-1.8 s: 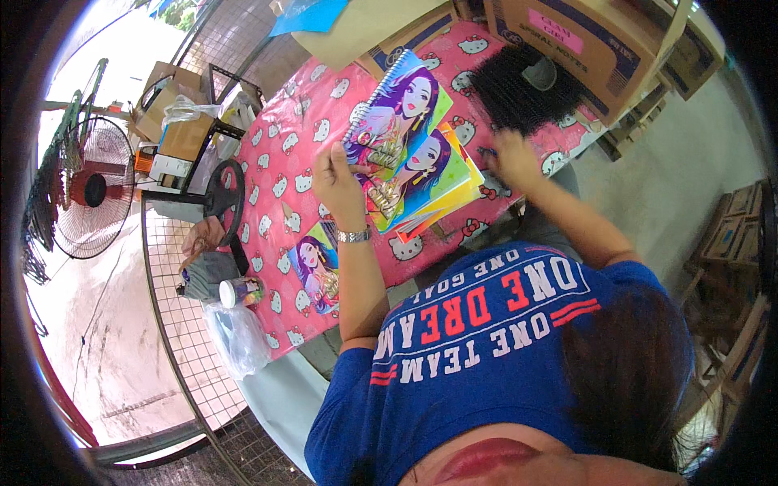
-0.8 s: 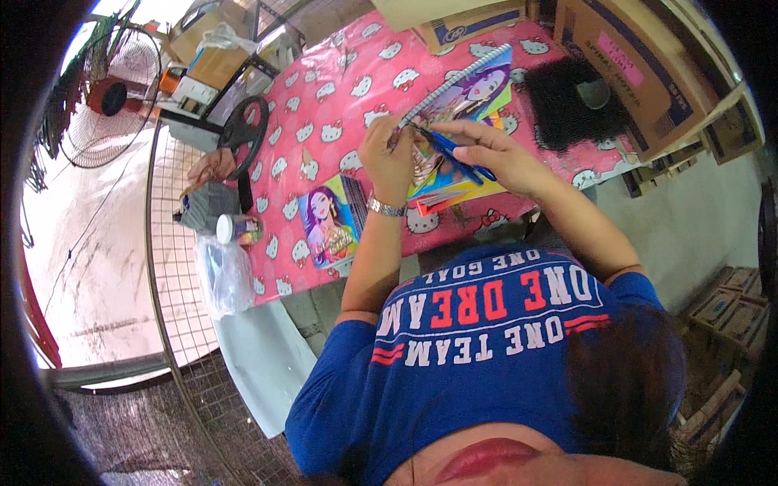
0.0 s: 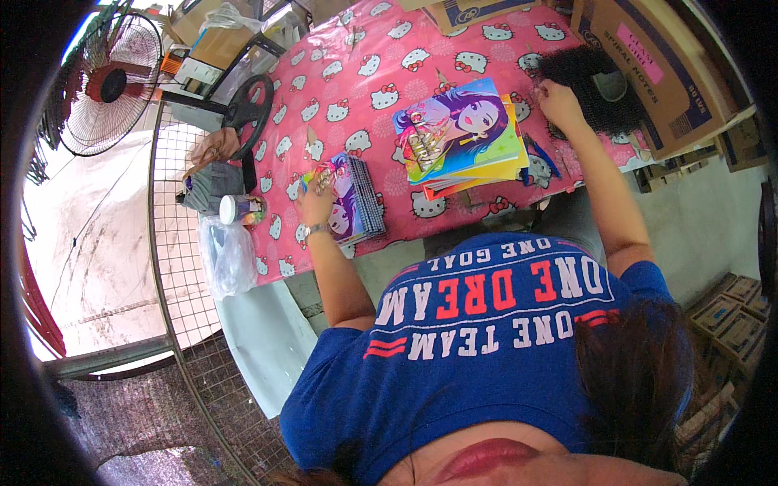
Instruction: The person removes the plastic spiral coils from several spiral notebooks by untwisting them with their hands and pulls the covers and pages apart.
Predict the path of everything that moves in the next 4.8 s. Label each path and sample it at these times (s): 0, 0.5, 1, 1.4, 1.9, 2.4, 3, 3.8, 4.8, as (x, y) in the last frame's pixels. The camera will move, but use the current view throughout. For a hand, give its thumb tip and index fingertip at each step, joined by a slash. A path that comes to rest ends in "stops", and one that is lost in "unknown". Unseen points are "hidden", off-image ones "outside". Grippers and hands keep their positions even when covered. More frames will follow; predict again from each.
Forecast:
dark green rubber pad: (610, 85) (610, 85) (610, 85) (610, 85) (610, 85) (610, 85) (529, 61) (505, 91) (486, 76)
notebook with girl illustration: (456, 130) (456, 130) (481, 128) (537, 102) (538, 112) (563, 110) (519, 125) (510, 102) (498, 112)
black spiral coil: hidden hidden (561, 53) (515, 86) (508, 117) (510, 120) (505, 141) (510, 123) (492, 121)
left hand: (329, 186)/(312, 175) (329, 161)/(318, 151) (442, 94)/(439, 82) (431, 100)/(432, 89) (457, 114)/(441, 106) (478, 123)/(477, 100) (468, 135)/(442, 114) (471, 123)/(452, 97) (454, 118)/(429, 95)
right hand: (534, 91)/(541, 92) (541, 83)/(542, 84) (562, 51)/(560, 42) (522, 96)/(509, 74) (502, 121)/(492, 108) (500, 113)/(486, 74) (543, 73)/(524, 55) (511, 97)/(470, 82) (475, 100)/(440, 85)

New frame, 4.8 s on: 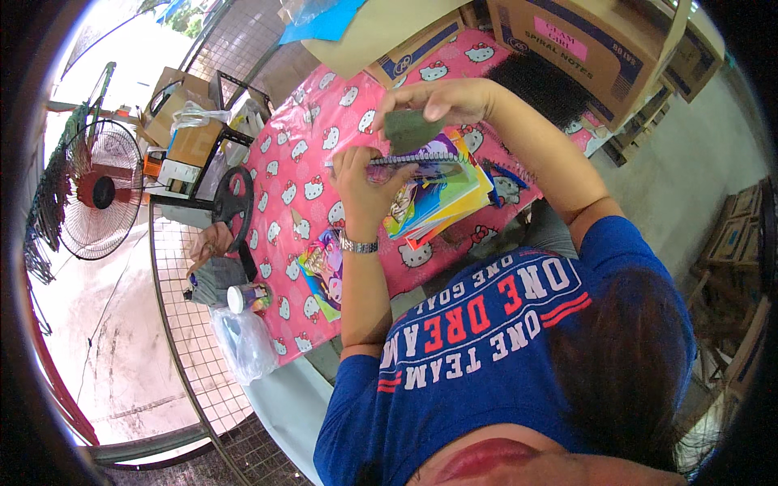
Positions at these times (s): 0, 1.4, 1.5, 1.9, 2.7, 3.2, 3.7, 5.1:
blue-handled pliers: (502, 177) (502, 177) (502, 177) (502, 177) (421, 182) (400, 189) (499, 169) (504, 172)
dark green rubber pad: (411, 129) (382, 135) (379, 134) (536, 71) (551, 84) stops
notebook with girl illustration: (404, 169) (417, 165) (415, 163) (403, 143) (415, 143) (410, 151) (326, 273) (329, 270)
notebook with girl illustration: (432, 192) (432, 192) (432, 192) (432, 192) (432, 192) (432, 192) (432, 192) (398, 152)
black spiral coil: (444, 159) (429, 143) (426, 143) (388, 120) (403, 115) (400, 127) (349, 261) hidden
left hand: (411, 167)/(382, 154) (382, 161)/(364, 159) (382, 159)/(365, 158) (363, 154)/(357, 157) (380, 165)/(373, 159) (359, 184)/(355, 179) (313, 307)/(306, 304) (378, 150)/(377, 139)
right hand: (418, 148)/(388, 143) (383, 119)/(357, 128) (380, 130)/(362, 135) (512, 75)/(524, 55) (442, 194)/(422, 154) (423, 195)/(403, 170) (485, 149)/(484, 138) (482, 120)/(462, 101)

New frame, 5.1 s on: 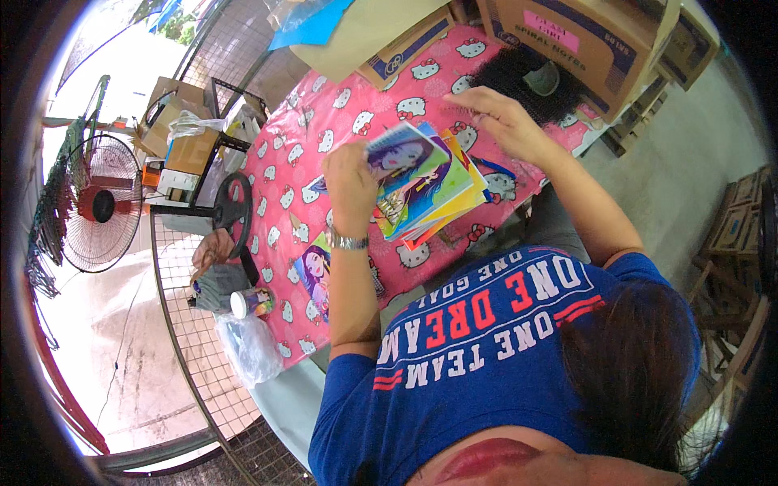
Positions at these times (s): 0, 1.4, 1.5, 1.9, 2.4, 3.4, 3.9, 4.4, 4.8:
dark green rubber pad: (542, 79) (542, 79) (540, 77) (434, 152) (431, 143) (408, 136) (399, 142) (379, 153) (386, 145)
notebook with girl illustration: (383, 160) (390, 176) (388, 177) (395, 177) (396, 170) (404, 173) (412, 165) stops
black spiral coil: (468, 112) (461, 179) (461, 180) (452, 170) (464, 159) (444, 151) (436, 146) (427, 146) (419, 146)
left hand: (369, 155)/(368, 144) (429, 175)/(418, 161) (426, 177)/(411, 165) (423, 177)/(397, 166) (422, 173)/(398, 158) (405, 169)/(377, 160) (404, 167)/(374, 160) (378, 170)/(358, 168) (375, 173)/(356, 171)
right hand: (472, 120)/(451, 102) (485, 82)/(490, 64) (521, 84)/(532, 65) (458, 148)/(424, 137) (444, 152)/(414, 140) (421, 131)/(386, 135) (409, 138)/(385, 139) (389, 148)/(365, 148) (393, 142)/(379, 144)

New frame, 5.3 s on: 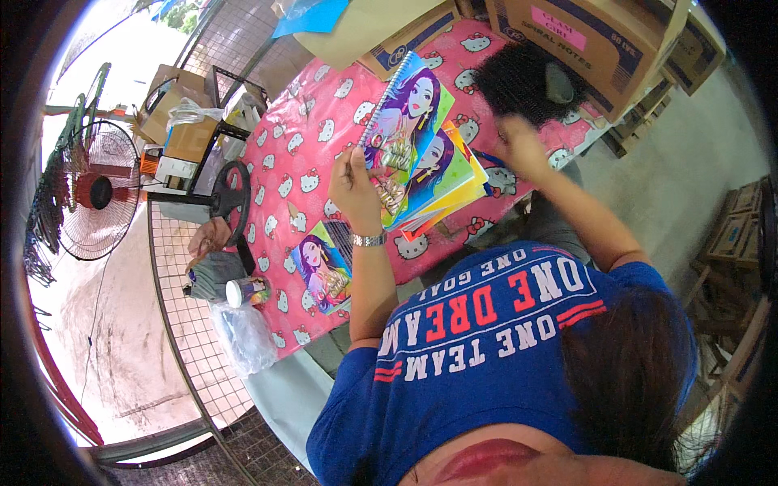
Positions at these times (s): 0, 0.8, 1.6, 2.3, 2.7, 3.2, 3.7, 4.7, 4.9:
blue-handled pliers: (490, 162) (415, 179) (485, 163) (497, 168) stops
dark green rubber pad: (559, 85) (559, 85) (559, 85) (559, 85) (559, 85) (559, 85) (559, 85) (548, 87) (533, 93)
notebook with girl illustration: (402, 128) (413, 135) (313, 270) (329, 261) (317, 267) stops
notebook with girl illustration: (428, 174) (428, 174) (428, 174) (428, 174) (414, 170) (405, 136) (397, 148) (408, 161) (399, 167)
black spiral coil: (384, 98) (408, 106) (344, 257) hidden hidden hidden hidden hidden hidden
black spiral coil: hidden hidden hidden hidden (482, 87) (471, 88) (452, 130) (456, 167) (455, 167)
left hand: (362, 152)/(357, 146) (383, 165)/(375, 151) (295, 219)/(292, 218) (313, 242)/(299, 236) (403, 132)/(402, 126) (368, 137)/(368, 129) (407, 151)/(398, 141) (427, 158)/(423, 145) (415, 160)/(399, 150)
right hand: (503, 140)/(506, 115) (440, 199)/(418, 158) (491, 159)/(490, 145) (490, 99)/(493, 96) (487, 95)/(488, 89) (469, 92)/(453, 86) (445, 134)/(430, 125) (537, 98)/(527, 76) (538, 105)/(528, 81)

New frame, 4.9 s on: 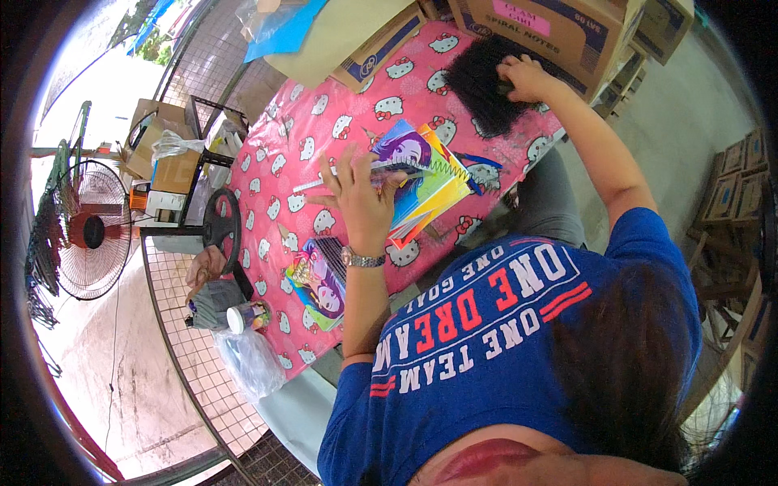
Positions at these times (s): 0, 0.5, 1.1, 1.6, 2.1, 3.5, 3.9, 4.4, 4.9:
blue-handled pliers: (477, 164) (477, 164) (477, 164) (477, 164) (477, 164) (477, 164) (477, 164) (470, 167) (393, 184)
dark green rubber pad: (507, 85) (419, 134) (413, 126) (389, 126) (378, 141) (349, 155) (475, 58) (511, 74) (511, 74)
notebook with girl illustration: (363, 179) (373, 163) (377, 164) (381, 163) (385, 166) (393, 168) (382, 152) (386, 134) (394, 136)
black spiral coil: (435, 169) (430, 161) (433, 156) (443, 140) (425, 146) (402, 151) (368, 138) (365, 118) (378, 119)
left hand: (395, 168)/(378, 159) (412, 170)/(389, 157) (409, 168)/(382, 153) (388, 164)/(362, 155) (386, 167)/(358, 157) (356, 173)/(337, 169) (342, 172)/(332, 167) (351, 167)/(342, 162) (363, 174)/(353, 164)
right hand: (514, 96)/(501, 74) (424, 150)/(407, 147) (417, 129)/(395, 138) (379, 134)/(366, 134) (378, 133)/(364, 145) (342, 154)/(335, 159) (446, 77)/(454, 62) (475, 183)/(469, 155) (421, 194)/(391, 166)

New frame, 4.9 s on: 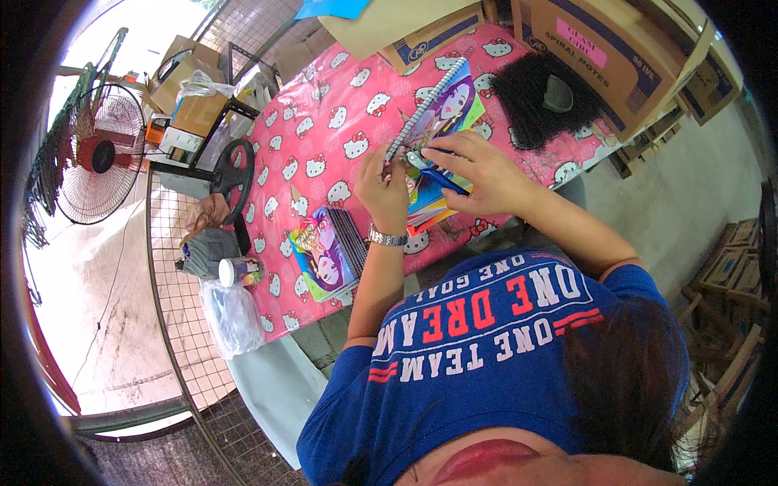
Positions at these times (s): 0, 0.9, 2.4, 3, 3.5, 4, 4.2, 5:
blue-handled pliers: (434, 171) (426, 173) (502, 149) stops
dark green rubber pad: (558, 95) (558, 95) (558, 95) (558, 95) (558, 95) (558, 95) (558, 95) (542, 105)
notebook with girl illustration: (435, 125) (436, 133) (318, 254) stops
notebook with girl illustration: (438, 179) (438, 179) (438, 179) (433, 159) (416, 143) (416, 144) (418, 141) (429, 152)
black spiral coil: hidden hidden hidden (495, 85) (473, 132) (466, 141) (466, 131) (467, 153)
left hand: (397, 155)/(389, 143) (398, 163)/(391, 144) (334, 205)/(325, 197) (403, 125)/(397, 116) (431, 152)/(420, 143) (435, 151)/(422, 139) (450, 147)/(443, 125) (445, 160)/(422, 146)
right hand: (451, 188)/(430, 153) (446, 188)/(425, 161) (502, 102)/(504, 101) (497, 88)/(491, 84) (471, 140)/(457, 128) (468, 149)/(453, 131) (465, 139)/(452, 115) (541, 123)/(536, 91)

